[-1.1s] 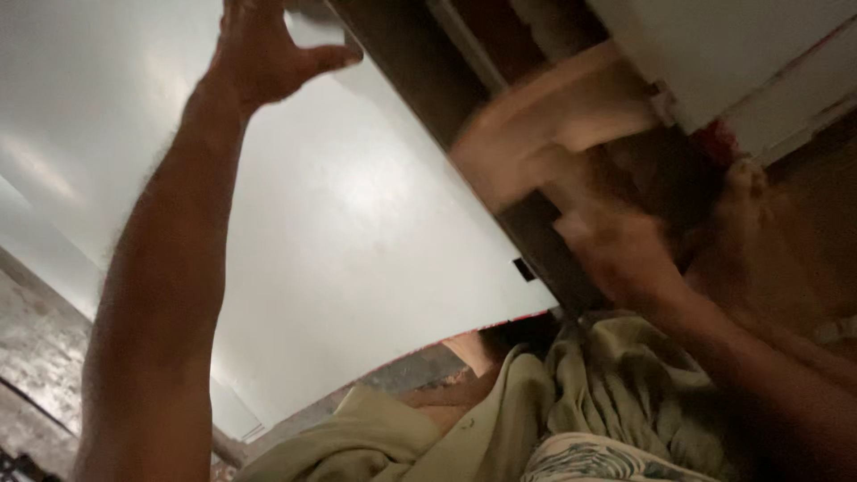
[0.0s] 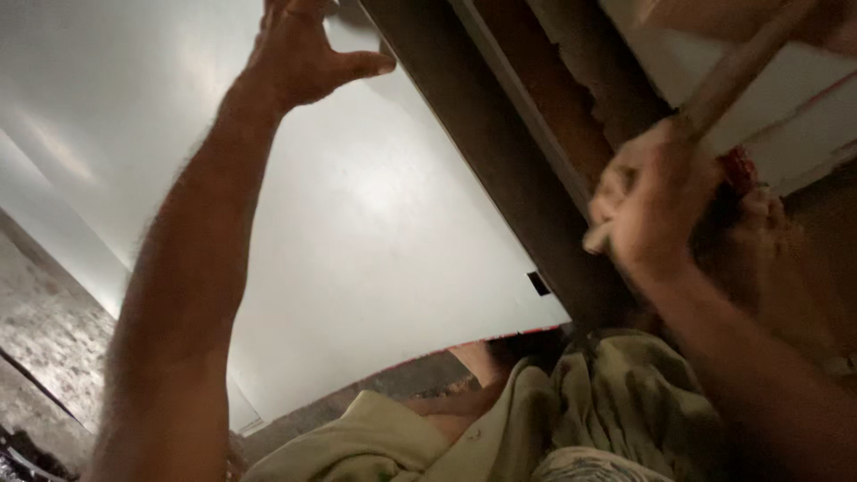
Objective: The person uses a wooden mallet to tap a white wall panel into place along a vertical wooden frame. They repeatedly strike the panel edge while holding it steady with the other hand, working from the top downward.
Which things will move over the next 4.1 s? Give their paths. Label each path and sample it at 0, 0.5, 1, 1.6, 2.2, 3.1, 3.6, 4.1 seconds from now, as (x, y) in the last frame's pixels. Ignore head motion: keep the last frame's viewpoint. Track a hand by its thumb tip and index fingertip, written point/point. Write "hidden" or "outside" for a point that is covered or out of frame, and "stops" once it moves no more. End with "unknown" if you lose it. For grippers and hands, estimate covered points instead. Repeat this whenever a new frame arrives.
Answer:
wooden mallet: (757, 47) (612, 45) (514, 72) (513, 32) outside outside outside outside
left hand: (385, 73)/outside (385, 72)/outside (385, 67)/outside (389, 63)/outside (408, 68)/outside (418, 61)/outside stops
right hand: (631, 135)/(616, 173) (630, 139)/(605, 159) (566, 125)/(575, 127) (561, 96)/(569, 99) (560, 24)/(559, 73) outside outside/(550, 39) outside

